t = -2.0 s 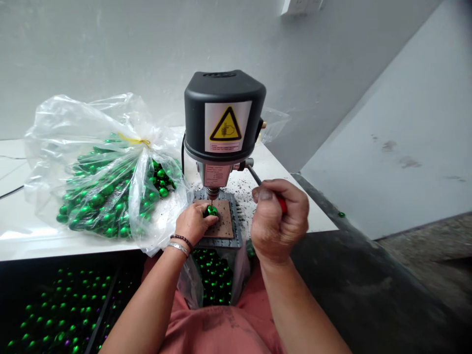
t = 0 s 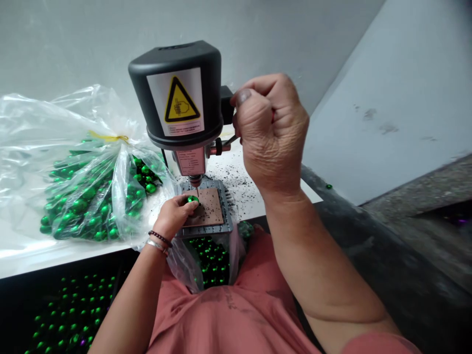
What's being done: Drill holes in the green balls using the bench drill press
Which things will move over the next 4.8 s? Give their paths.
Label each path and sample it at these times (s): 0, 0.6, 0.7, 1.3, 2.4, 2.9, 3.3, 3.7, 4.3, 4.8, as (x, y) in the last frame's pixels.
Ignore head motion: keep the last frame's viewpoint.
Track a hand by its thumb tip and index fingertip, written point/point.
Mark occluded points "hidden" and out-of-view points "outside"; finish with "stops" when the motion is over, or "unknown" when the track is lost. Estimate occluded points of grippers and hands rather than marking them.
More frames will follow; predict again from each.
drill press lever with red handle: (260, 120) (263, 128) (264, 141) (256, 167) (249, 112) (252, 103) (255, 97) (258, 89) (260, 95) (261, 97)
shiny green ball: (192, 202) (200, 201) (200, 202) (202, 202) (200, 204) (215, 270) hidden hidden hidden hidden
shiny green ball: hidden hidden hidden hidden hidden hidden (156, 184) (183, 197) (188, 206) (194, 208)
left hand: (198, 203)/(197, 199) (206, 204)/(203, 203) (205, 205)/(201, 203) (205, 205)/(201, 200) (205, 209)/(201, 206) (152, 187)/(148, 181) (161, 188)/(157, 178) (186, 197)/(187, 196) (193, 210)/(190, 194) (197, 214)/(193, 199)
right hand: (244, 94)/(237, 107) (246, 109)/(236, 117) (244, 129)/(235, 125) (238, 162)/(237, 150) (237, 83)/(231, 89) unknown

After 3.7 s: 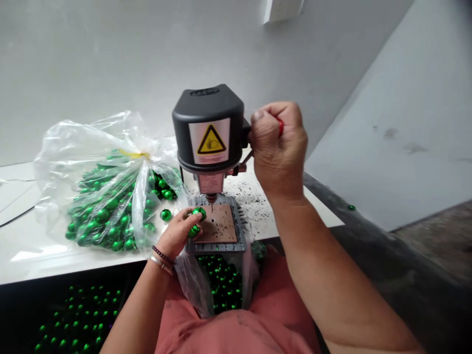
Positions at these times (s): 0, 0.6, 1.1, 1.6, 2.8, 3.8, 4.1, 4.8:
drill press lever with red handle: (276, 129) (278, 134) (279, 136) (280, 140) (284, 146) (285, 148) (285, 148) (286, 159)
shiny green ball: (199, 213) (202, 222) (208, 225) (203, 222) (213, 217) stops
left hand: (202, 214)/(202, 212) (207, 227)/(204, 210) (210, 231)/(207, 216) (208, 226)/(203, 217) (215, 222)/(213, 212) stops
right hand: (259, 115)/(255, 123) (264, 116)/(261, 129) (265, 121)/(261, 132) (266, 125)/(263, 135) (267, 133)/(265, 141) (269, 134)/(266, 143) (267, 135)/(268, 146) (266, 145)/(269, 162)

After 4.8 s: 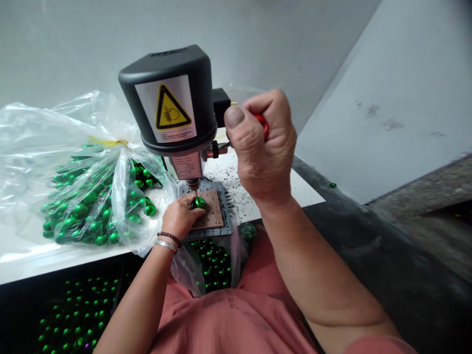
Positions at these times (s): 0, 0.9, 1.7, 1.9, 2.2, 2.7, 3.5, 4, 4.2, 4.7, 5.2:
drill press lever with red handle: (258, 128) (249, 181) (248, 116) (243, 104) (241, 104) (249, 98) (254, 95) (253, 150) (248, 166) (245, 183) (252, 113)
shiny green ball: (200, 204) (199, 205) (198, 205) (199, 220) hidden hidden hidden hidden hidden hidden hidden
shiny green ball: hidden hidden hidden hidden hidden (185, 211) (199, 204) (200, 204) (200, 204) (199, 203) (193, 205)
left hand: (202, 209)/(199, 198) (202, 210)/(198, 199) (202, 211)/(197, 201) (203, 229)/(201, 219) (192, 219)/(195, 218) (190, 213)/(188, 204) (201, 208)/(201, 199) (203, 210)/(201, 198) (203, 210)/(201, 197) (203, 210)/(200, 197) (198, 212)/(196, 204)
right hand: (233, 111)/(241, 134) (234, 173)/(225, 167) (228, 93)/(222, 101) (224, 66)/(222, 90) (224, 70)/(225, 93) (226, 73)/(232, 96) (229, 73)/(234, 97) (236, 126)/(229, 148) (233, 154)/(224, 162) (233, 181)/(222, 171) (234, 83)/(218, 105)

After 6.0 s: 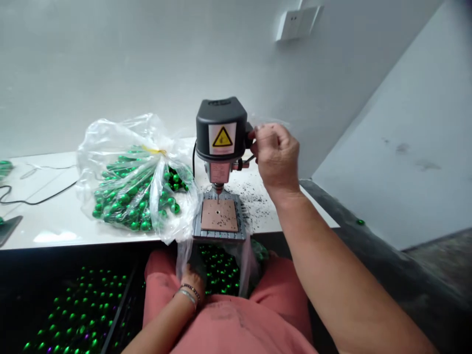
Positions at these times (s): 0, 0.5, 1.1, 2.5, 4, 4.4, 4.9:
drill press lever with red handle: (270, 146) (264, 146) (263, 149) (265, 155) (272, 145) (275, 146) (280, 144)
shiny green ball: hidden hidden hidden (191, 203) (214, 207) (214, 206) (218, 204)
left hand: (202, 289)/(205, 286) (191, 206)/(195, 200) (179, 189)/(167, 187) (193, 199)/(194, 195) (217, 211)/(216, 203) (217, 208)/(217, 202) (223, 208)/(220, 205)
right hand: (261, 124)/(252, 141) (259, 127)/(252, 140) (258, 133)/(254, 143) (264, 141)/(255, 152) (266, 130)/(259, 140) stops

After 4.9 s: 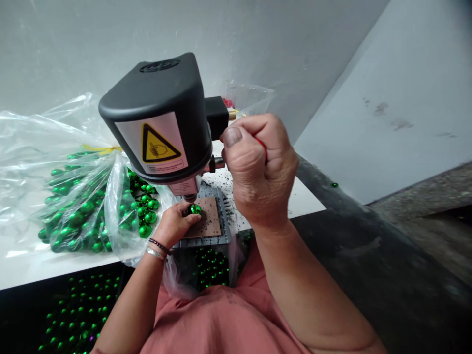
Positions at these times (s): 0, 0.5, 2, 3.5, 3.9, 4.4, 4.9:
drill press lever with red handle: (258, 150) (262, 153) (257, 160) (256, 167) (248, 191) (244, 203) (238, 211)
left hand: (200, 214)/(198, 208) (197, 215)/(198, 207) (197, 214)/(198, 206) (201, 218)/(195, 219) stops
right hand: (233, 129)/(226, 144) (232, 134)/(228, 147) (231, 145)/(227, 154) (228, 154)/(227, 163) (223, 179)/(217, 176) (227, 198)/(217, 185) (226, 208)/(218, 202)

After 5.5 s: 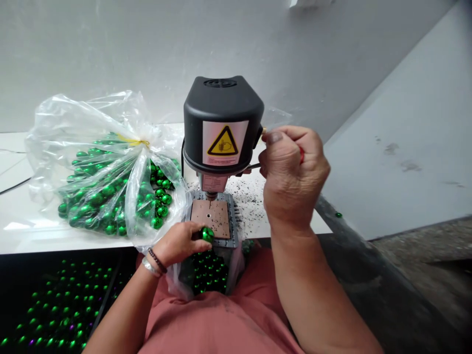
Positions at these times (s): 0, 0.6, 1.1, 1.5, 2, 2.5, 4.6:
drill press lever with red handle: (292, 158) (292, 164) (294, 165) (296, 167) (295, 170) (289, 180) (276, 164)
shiny green ball: hidden (187, 219) (196, 209) (205, 210) (211, 213) (210, 212) hidden
left hand: (210, 243)/(210, 230) (184, 206)/(189, 209) (201, 214)/(197, 203) (207, 215)/(205, 203) (212, 217)/(210, 206) (213, 217)/(209, 206) (170, 205)/(169, 195)
right hand: (275, 134)/(265, 140) (276, 143)/(266, 151) (274, 152)/(268, 155) (275, 154)/(268, 156) (275, 158)/(269, 159) (269, 172)/(265, 174) (276, 138)/(268, 150)

